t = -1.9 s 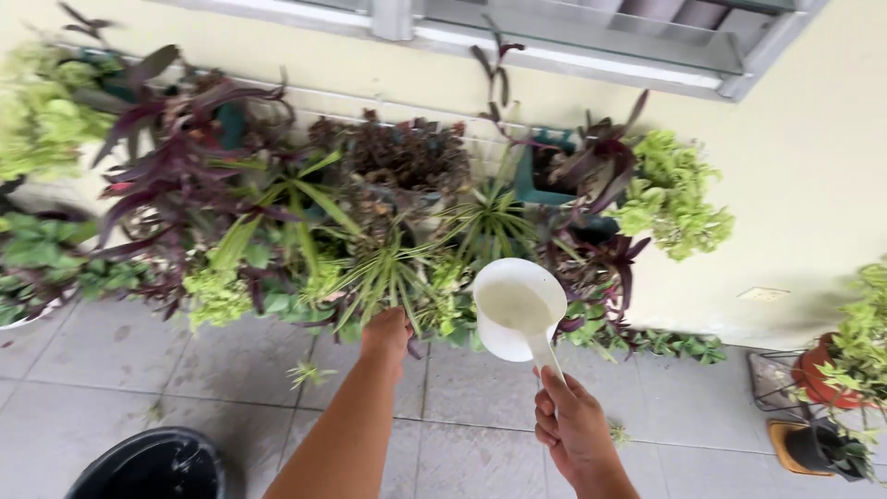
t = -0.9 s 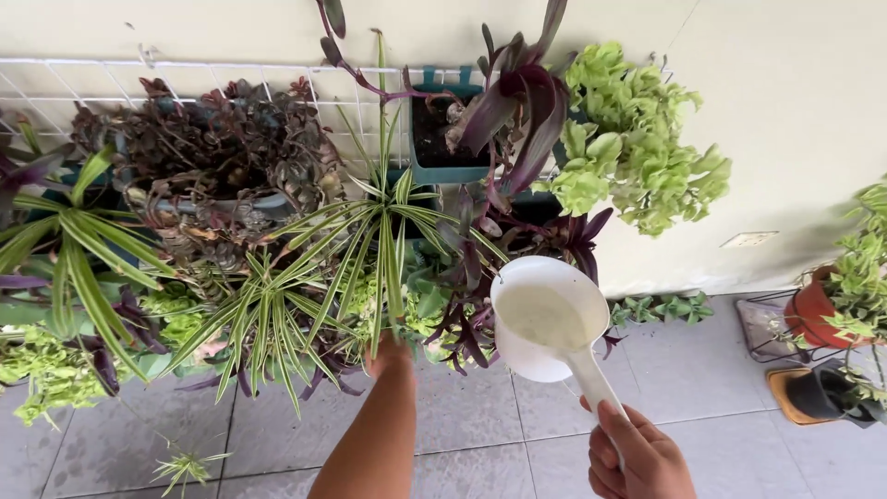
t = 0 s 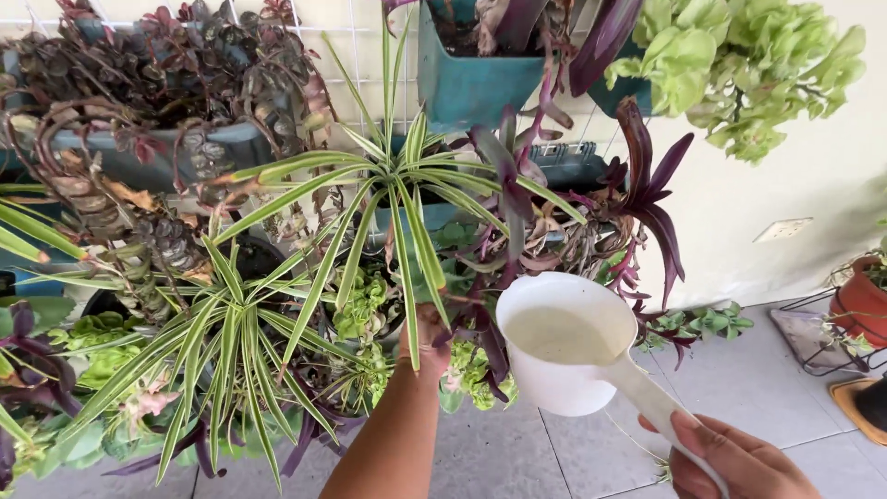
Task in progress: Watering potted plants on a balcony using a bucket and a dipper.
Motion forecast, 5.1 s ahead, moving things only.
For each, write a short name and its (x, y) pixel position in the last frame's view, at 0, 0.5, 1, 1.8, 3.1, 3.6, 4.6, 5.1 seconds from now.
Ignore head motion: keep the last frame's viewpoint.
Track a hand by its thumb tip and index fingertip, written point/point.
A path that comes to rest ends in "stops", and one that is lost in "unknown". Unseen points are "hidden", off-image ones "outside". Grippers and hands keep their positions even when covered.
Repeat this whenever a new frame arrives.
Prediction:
white plastic dipper: (568, 347) (582, 334) (550, 248) (510, 209) (494, 197) (532, 202) (607, 267) (605, 334)
left hand: (433, 302)/(440, 294) (439, 274)/(440, 280) (445, 272)/(441, 275) (449, 271)/(442, 271) (446, 264)/(441, 263) (449, 263)/(439, 260) (427, 246)/(430, 250) (428, 246)/(431, 247)
right hand: (690, 417)/(664, 430) (739, 417)/(691, 421) (687, 259)/(647, 286) (538, 161)/(543, 182) (504, 175)/(508, 193) (574, 163)/(576, 182) (794, 305)/(736, 328) (778, 402)/(718, 413)

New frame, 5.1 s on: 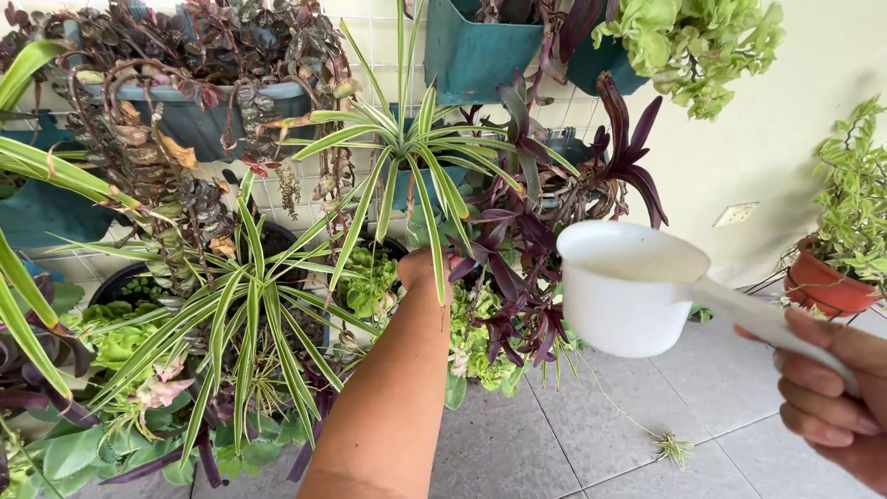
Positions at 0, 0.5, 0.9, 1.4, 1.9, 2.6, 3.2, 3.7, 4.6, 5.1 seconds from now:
white plastic dipper: (633, 288) (545, 328) (497, 357) (532, 345) (534, 328) (526, 309) (528, 309) (529, 308) (535, 307) (546, 319)
left hand: (443, 243)/(446, 243) (442, 240)/(444, 240) (437, 240)/(441, 244) (434, 251)/(442, 251) (435, 249)/(442, 251) (436, 249)/(441, 253) (436, 251)/(441, 252) (438, 252)/(439, 251) (430, 265)/(437, 263) (440, 300)/(434, 300)
right hand: (800, 314)/(749, 337) (693, 371)/(672, 389) (599, 383)/(600, 410) (613, 371)/(612, 400) (609, 352)/(604, 371) (587, 327)/(588, 341) (588, 326)/(584, 339) (588, 322)/(585, 336) (597, 324)/(594, 340) (613, 335)/(615, 355)

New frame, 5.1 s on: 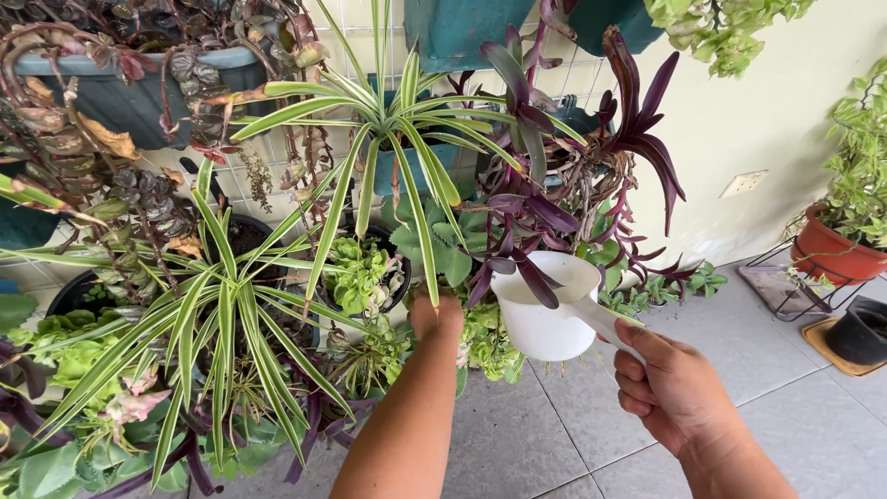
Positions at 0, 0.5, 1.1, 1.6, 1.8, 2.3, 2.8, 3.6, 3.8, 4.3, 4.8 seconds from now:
white plastic dipper: (549, 306) (559, 307) (550, 301) (567, 317) (572, 320) (585, 309) (562, 275) (549, 267) stops
left hand: (436, 287)/(430, 287) (444, 320)/(435, 324) (455, 309)/(449, 317) (456, 309)/(446, 317) (446, 306)/(435, 308) (426, 303)/(432, 311) (429, 298)/(440, 309) stops
right hand: (622, 322)/(624, 344) (640, 326)/(632, 349) (627, 318)/(627, 343) (668, 341)/(660, 364) (681, 343)/(664, 366) (680, 337)/(679, 364) (595, 300)/(585, 317) (524, 300)/(534, 314) (518, 303)/(531, 315) (508, 308)/(523, 316) (513, 304)/(530, 314)

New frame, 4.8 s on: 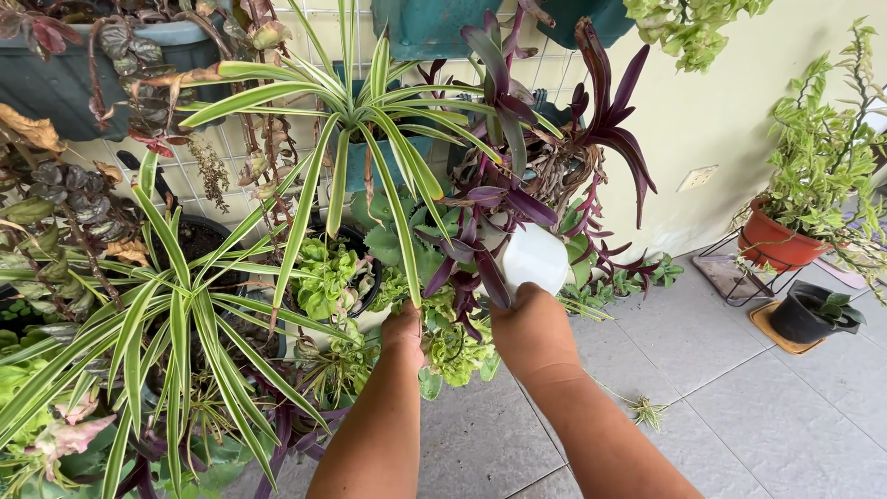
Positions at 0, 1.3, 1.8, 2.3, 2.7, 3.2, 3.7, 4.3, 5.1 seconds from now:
white plastic dipper: (531, 262) (549, 331) (551, 340) (554, 327) (553, 313) (556, 313) (560, 302) (551, 310) (553, 306)
left hand: (411, 301)/(416, 312) (412, 309)/(403, 317) (408, 296)/(398, 312) (410, 279)/(399, 301) (404, 280)/(394, 300) (390, 336)/(382, 350) (407, 281)/(399, 296) (407, 294)/(398, 312) (403, 296)/(396, 315)
right hand: (499, 301)/(515, 311) (626, 345)/(624, 370) (623, 352)/(623, 378) (627, 336)/(627, 363) (629, 325)/(628, 351) (632, 327)/(618, 347) (639, 318)/(627, 338) (630, 325)/(626, 354) (631, 320)/(626, 343)

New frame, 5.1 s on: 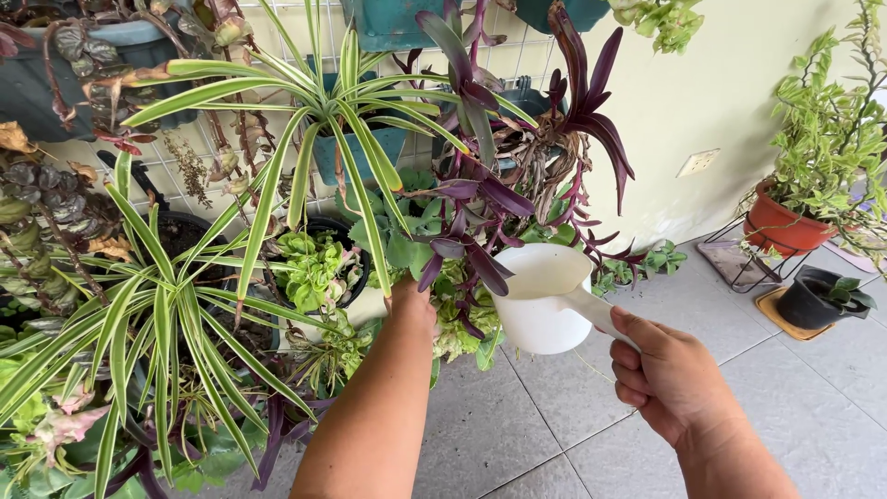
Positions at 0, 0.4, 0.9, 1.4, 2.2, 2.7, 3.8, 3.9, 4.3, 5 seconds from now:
left hand: (400, 288)/(395, 307) (400, 287)/(400, 306) (404, 283)/(397, 313) (402, 284)/(404, 304) (403, 295)/(402, 309) (395, 283)/(405, 295) (393, 256)/(404, 269) (391, 257)/(401, 272) (391, 260)/(398, 277) (398, 264)/(397, 280)
right hand: (621, 312)/(616, 335) (618, 312)/(607, 331) (622, 318)/(615, 340) (620, 315)/(613, 339) (611, 325)/(608, 351) (608, 325)/(610, 355) (611, 320)/(605, 346) (612, 321)/(605, 347) (610, 321)/(605, 346) (615, 318)/(611, 342)

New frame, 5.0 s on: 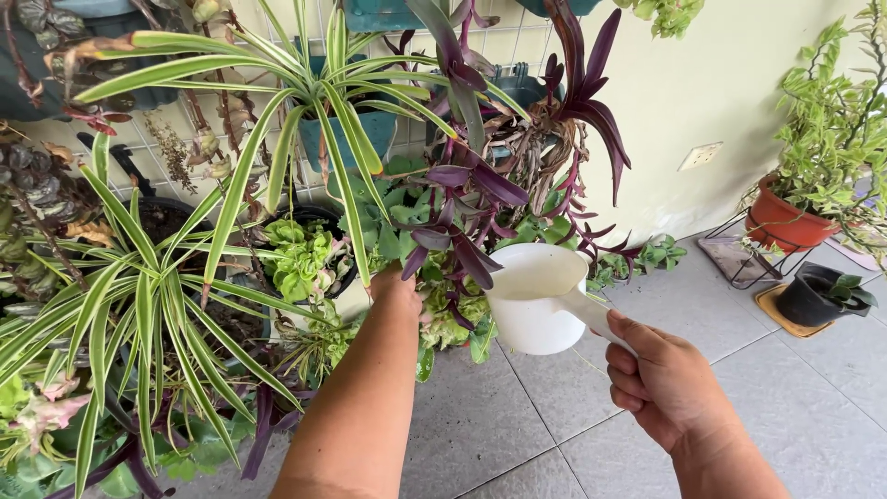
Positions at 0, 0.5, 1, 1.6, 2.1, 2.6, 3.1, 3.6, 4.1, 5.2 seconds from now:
white plastic dipper: (538, 298) (535, 299) (532, 298) (533, 301) (534, 305) (538, 310) (540, 311) (540, 304) (553, 334) outside
left hand: (396, 257)/(395, 273) (401, 259)/(394, 274) (404, 251)/(399, 269) (398, 285)/(403, 287) (395, 282)/(400, 291) (402, 310)/(398, 306) (394, 309)/(397, 306) (400, 288)/(401, 297) (393, 349)/(372, 360) outside
right hand: (617, 313)/(612, 338) (615, 315)/(613, 342) (613, 314)/(613, 341) (615, 317)/(611, 342) (615, 320)/(617, 349) (621, 325)/(619, 355) (631, 331)/(632, 363) (628, 327)/(632, 355) (645, 341)/(651, 375) outside

